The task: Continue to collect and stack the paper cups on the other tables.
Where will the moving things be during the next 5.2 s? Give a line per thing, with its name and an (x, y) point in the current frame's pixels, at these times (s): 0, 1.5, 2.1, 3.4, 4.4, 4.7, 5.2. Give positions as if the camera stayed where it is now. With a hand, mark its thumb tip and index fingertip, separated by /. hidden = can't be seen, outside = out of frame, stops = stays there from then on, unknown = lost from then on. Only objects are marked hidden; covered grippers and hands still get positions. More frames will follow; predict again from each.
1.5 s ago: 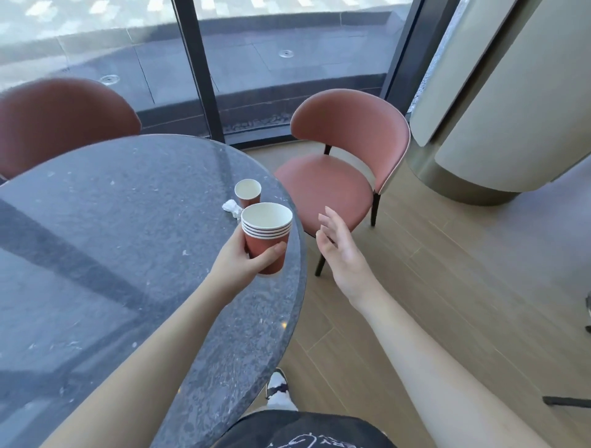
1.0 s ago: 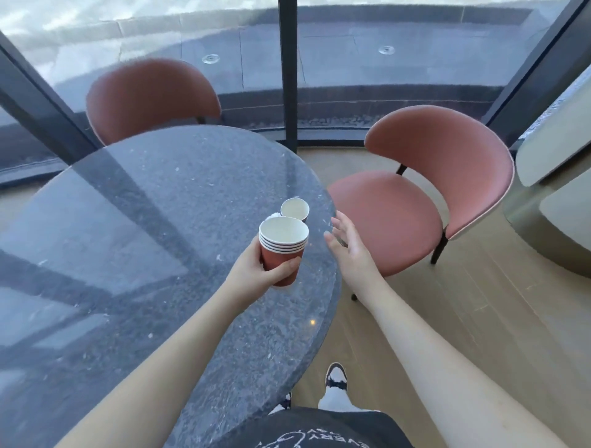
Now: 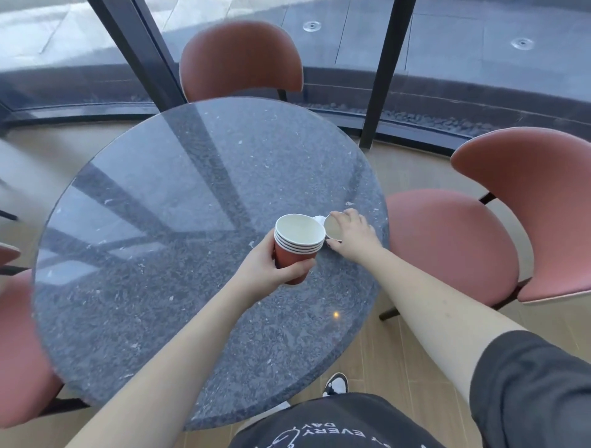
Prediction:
stack of red paper cups: (298, 247) (287, 263) (300, 270) outside hidden hidden hidden
single red paper cup: (335, 229) (301, 252) hidden hidden hidden hidden hidden
left hand: (313, 264)/(301, 232) (306, 287)/(300, 250) (310, 298)/(312, 258) outside unknown
right hand: (328, 239)/(335, 212) (284, 254)/(289, 229) (353, 269)/(355, 239) unknown

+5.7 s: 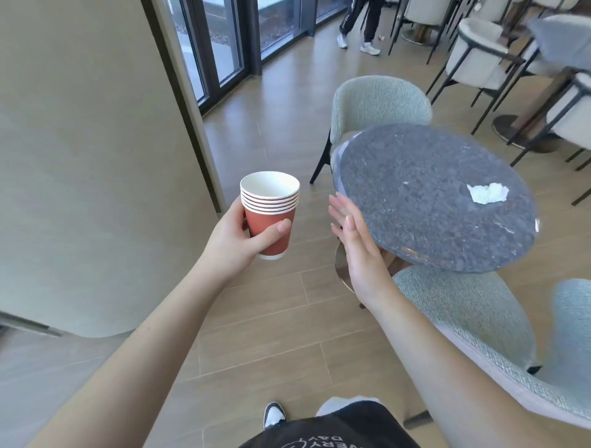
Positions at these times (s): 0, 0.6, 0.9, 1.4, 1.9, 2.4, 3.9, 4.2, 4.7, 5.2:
stack of red paper cups: (270, 213) (315, 118) (307, 94) (280, 55) (295, 52) (300, 28) outside outside outside outside
left hand: (288, 222)/(273, 195) (327, 120)/(315, 110) (317, 94)/(307, 89) (288, 56)/(282, 54) (300, 51)/(296, 53) (305, 29)/(301, 30) outside outside outside outside
right hand: (344, 214)/(332, 194) (360, 108)/(352, 104) (348, 90)/(341, 86) (312, 45)/(310, 47) (320, 33)/(318, 40) (325, 14)/(324, 26) outside outside outside outside

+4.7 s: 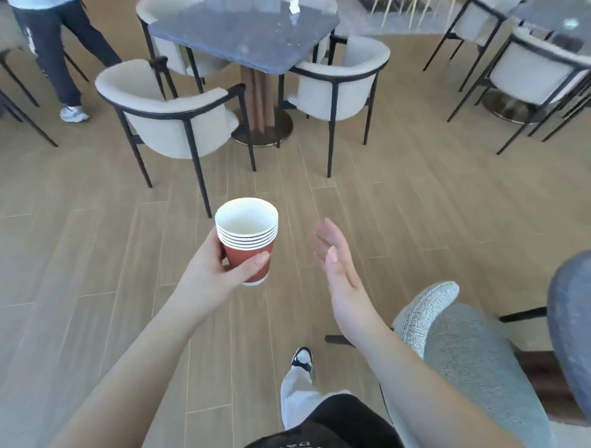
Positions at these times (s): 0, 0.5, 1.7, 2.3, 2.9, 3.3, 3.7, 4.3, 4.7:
stack of red paper cups: (248, 240) (276, 128) (330, 43) (370, 18) outside outside outside outside outside
left hand: (264, 257)/(250, 220) (290, 137)/(279, 119) (336, 43)/(330, 40) (378, 19)/(370, 16) outside outside outside outside outside
right hand: (327, 245)/(323, 220) (337, 126)/(326, 127) (368, 39)/(371, 44) (410, 17)/(409, 25) outside outside outside outside outside

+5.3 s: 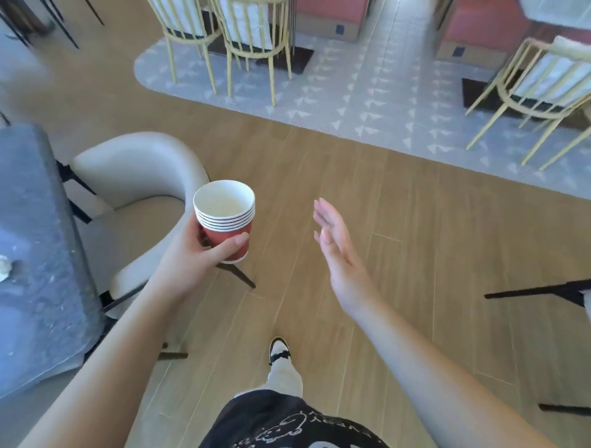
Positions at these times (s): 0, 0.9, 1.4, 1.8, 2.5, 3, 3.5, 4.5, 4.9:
stack of red paper cups: (225, 220) (191, 48) (180, 15) outside outside outside outside outside outside
left hand: (248, 238)/(232, 204) (206, 45)/(192, 48) (193, 14)/(179, 15) outside outside outside outside outside outside
right hand: (320, 226)/(317, 202) (259, 42)/(254, 41) (233, 7)/(230, 10) outside outside outside outside outside outside

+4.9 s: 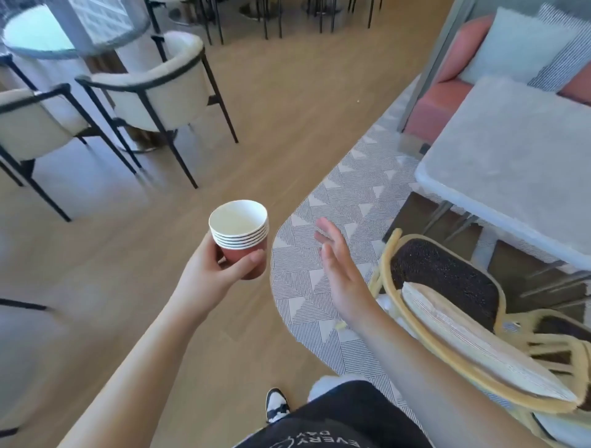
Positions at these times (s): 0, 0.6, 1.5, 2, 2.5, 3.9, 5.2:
stack of red paper cups: (240, 238) (277, 102) (288, 17) outside outside outside outside
left hand: (259, 255)/(245, 226) (288, 109)/(279, 101) (293, 18)/(292, 20) outside outside outside outside
right hand: (321, 240)/(316, 219) (331, 106)/(327, 109) (321, 15)/(324, 24) outside/(347, 5) outside outside outside

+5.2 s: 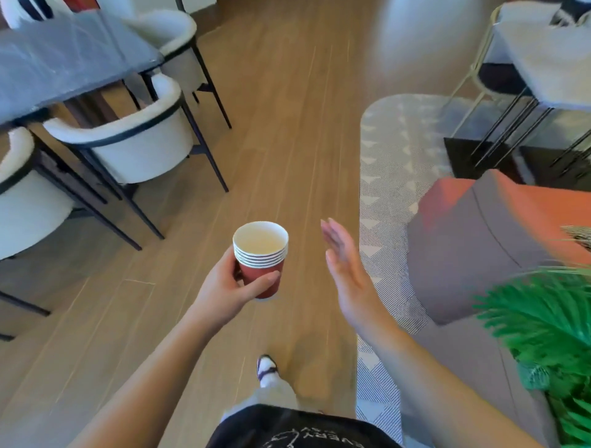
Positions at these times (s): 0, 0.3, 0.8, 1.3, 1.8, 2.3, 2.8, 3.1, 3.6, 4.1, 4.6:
stack of red paper cups: (261, 258) (244, 165) (259, 82) (276, 33) (272, 5) outside outside outside outside outside outside
left hand: (275, 276)/(263, 243) (255, 171)/(245, 158) (267, 89)/(258, 77) (285, 35)/(274, 31) (280, 4)/(272, 6) outside outside outside outside outside outside
right hand: (326, 252)/(325, 226) (297, 163)/(300, 150) (298, 87)/(299, 83) (310, 15)/(309, 23) outside outside outside outside outside outside outside

